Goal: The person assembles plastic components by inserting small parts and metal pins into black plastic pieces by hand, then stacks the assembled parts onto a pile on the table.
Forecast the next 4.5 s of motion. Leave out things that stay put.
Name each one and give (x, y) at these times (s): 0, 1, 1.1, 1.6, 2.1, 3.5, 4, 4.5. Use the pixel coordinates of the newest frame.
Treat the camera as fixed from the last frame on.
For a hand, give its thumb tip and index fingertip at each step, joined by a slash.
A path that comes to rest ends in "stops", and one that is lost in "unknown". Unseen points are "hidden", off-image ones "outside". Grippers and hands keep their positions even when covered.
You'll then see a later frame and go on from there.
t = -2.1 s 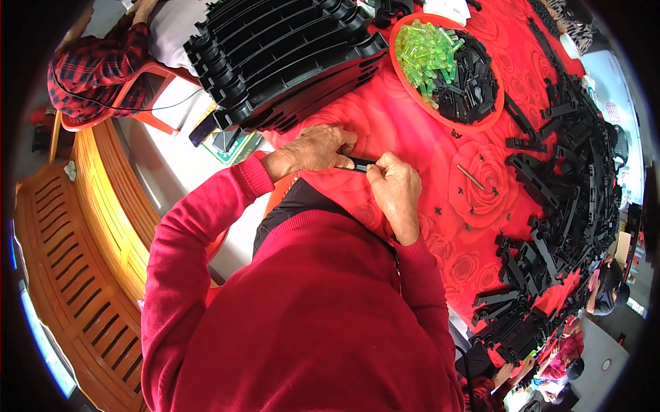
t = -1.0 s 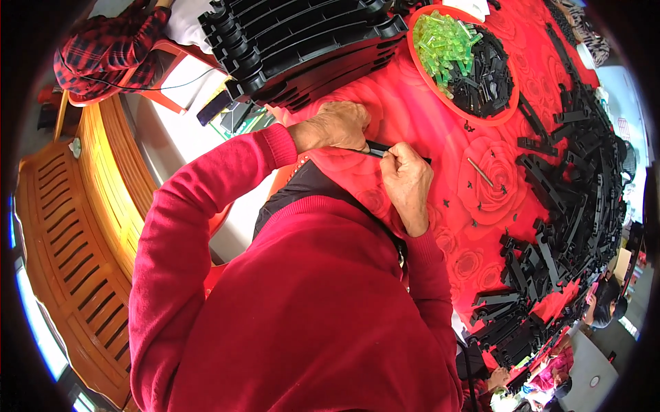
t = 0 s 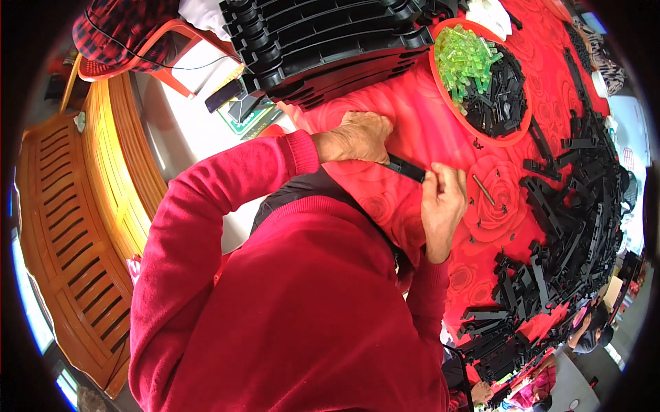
left hand: (383, 162)/(375, 143) (391, 170)/(382, 143) (392, 171)/(383, 144) (395, 172)/(384, 145) (396, 173)/(386, 149) (383, 168)/(398, 154) (373, 164)/(388, 160) (369, 173)/(383, 165)
right hand: (430, 175)/(434, 167) (408, 176)/(419, 170) (408, 176)/(420, 170) (408, 175)/(419, 170) (407, 177)/(418, 170) (408, 165)/(418, 164) (468, 170)/(471, 166) (483, 183)/(487, 176)

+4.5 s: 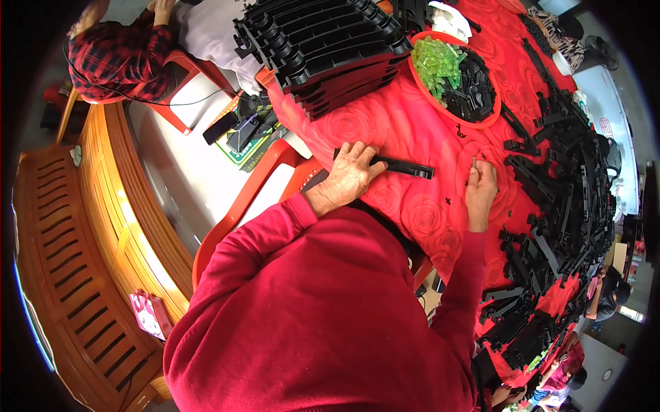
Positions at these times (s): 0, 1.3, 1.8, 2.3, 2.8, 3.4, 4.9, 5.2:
long black plastic piece: (388, 164) (389, 162) (389, 159) (384, 157) outside outside outside outside
thin metal rod: (475, 164) (408, 167) (403, 166) (466, 177) (444, 169) (445, 170) (440, 169) (439, 169)
left hand: (371, 174)/(382, 165) (381, 175)/(383, 166) (382, 174)/(382, 165) (383, 172)/(382, 161) outside (273, 9)/(269, 10) (231, 28)/(247, 25) (218, 30)/(222, 33)
right hand: (472, 169)/(474, 162) (437, 152)/(434, 141) (431, 151)/(427, 141) (504, 175)/(496, 161) (459, 161)/(472, 157) (448, 162)/(467, 159) (446, 161)/(456, 158) (445, 161)/(455, 158)

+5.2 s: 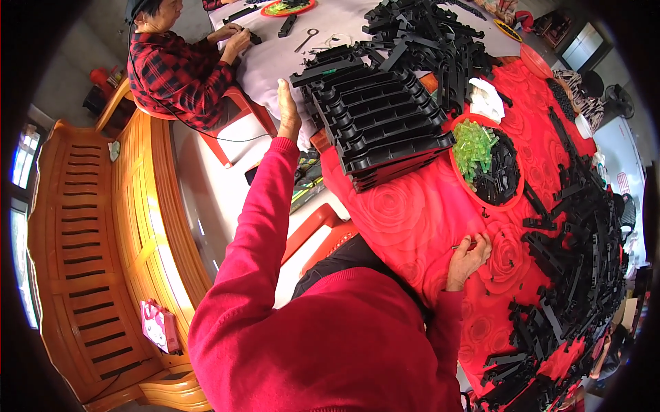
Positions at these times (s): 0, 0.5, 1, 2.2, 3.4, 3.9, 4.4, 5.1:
long black plastic piece: hidden hidden hidden hidden (425, 224) (423, 224) (415, 234) (412, 241)
small green translucent vial: hidden hidden hidden hidden hidden hidden (484, 183) (418, 246)
left hand: (279, 81)/(281, 82) (286, 81)/(295, 81) (298, 87)/(301, 89) (411, 251)/(409, 249) (408, 231)/(412, 211) (407, 233)/(412, 213) (402, 244)/(407, 224) (402, 255)/(407, 237)
right hand: (468, 238)/(477, 236) (468, 240)/(477, 237) (466, 237)/(475, 234) (542, 240)/(553, 232) (488, 229)/(489, 224) (484, 170)/(488, 167) (489, 189)/(490, 188) (429, 249)/(431, 246)

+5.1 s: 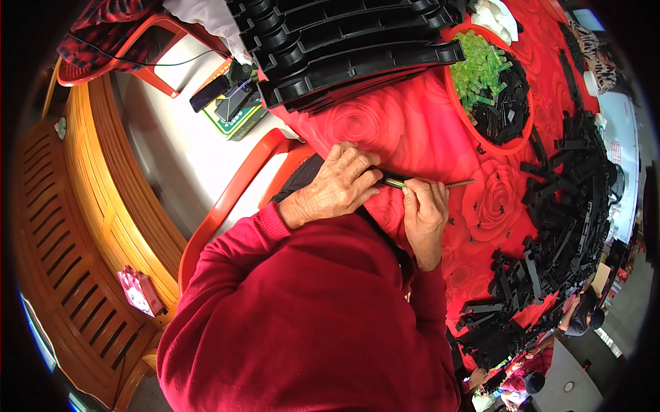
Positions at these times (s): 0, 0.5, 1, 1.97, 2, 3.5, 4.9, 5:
thin metal rod: (456, 184) (456, 184) (456, 184) (456, 184) (456, 184) (453, 184) (469, 194) (469, 194)
left hand: (373, 193)/(379, 172) (375, 188)/(385, 176) (376, 189)/(385, 176) (371, 187)/(376, 175) (371, 187)/(376, 175) (365, 187)/(364, 158) (368, 176)/(371, 154) (368, 177)/(369, 154)
right hand: (408, 187)/(410, 184) (401, 192)/(403, 181) (388, 190)/(398, 175) (375, 196)/(395, 168) (375, 196)/(395, 167) (458, 196)/(460, 178) (492, 109)/(501, 112) (498, 111)/(505, 115)

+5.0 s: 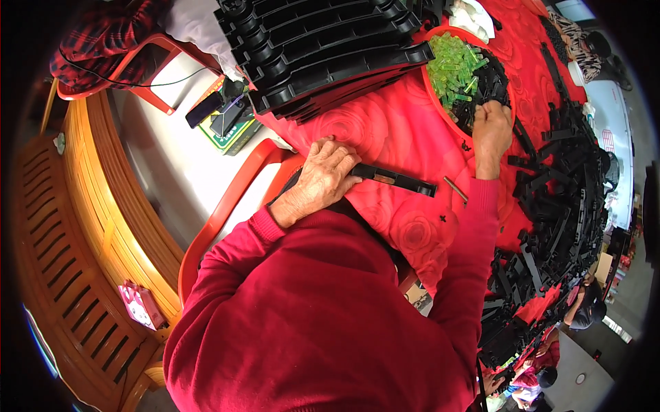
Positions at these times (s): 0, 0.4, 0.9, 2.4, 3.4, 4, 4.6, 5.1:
small black cover strip: hidden hidden (386, 203) (385, 180) (385, 181) (384, 181) hidden hidden
left hand: (358, 181)/(358, 159) (372, 195)/(366, 180) (372, 203)/(376, 196) (354, 180)/(357, 163) (369, 185)/(371, 177) stops
right hand: (481, 109)/(488, 113) (410, 198)/(416, 195) (395, 207)/(401, 202) (400, 184)/(400, 181) (396, 188)/(397, 180) (386, 190)/(394, 182) (385, 187)/(387, 178) (390, 185)/(394, 178)

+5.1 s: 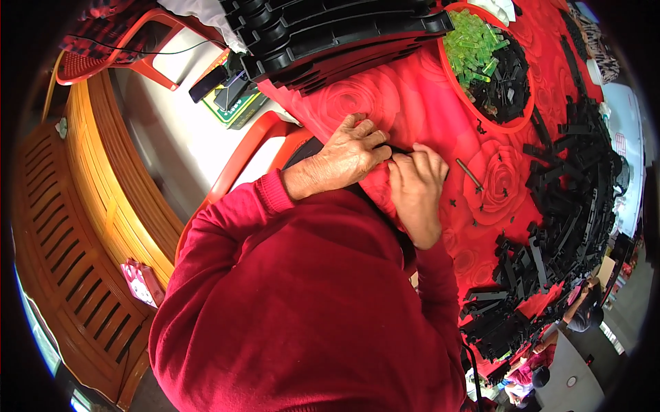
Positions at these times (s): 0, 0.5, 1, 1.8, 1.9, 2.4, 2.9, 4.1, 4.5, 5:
left hand: (376, 162)/(383, 154) (374, 162)/(382, 156) (370, 160)/(374, 143) (377, 152)/(369, 137) (376, 152)/(367, 135) (376, 152)/(369, 135) (385, 156)/(377, 139) (391, 160)/(382, 141) (392, 160)/(384, 141) (396, 159)/(387, 141)
right hand: (399, 163)/(403, 156) (402, 157)/(413, 149) (398, 160)/(409, 150) (392, 156)/(404, 146) (391, 153)/(407, 146) (400, 157)/(415, 151) (410, 163)/(418, 155) (409, 166)/(417, 156) (412, 167)/(420, 157) (467, 172)/(472, 164)

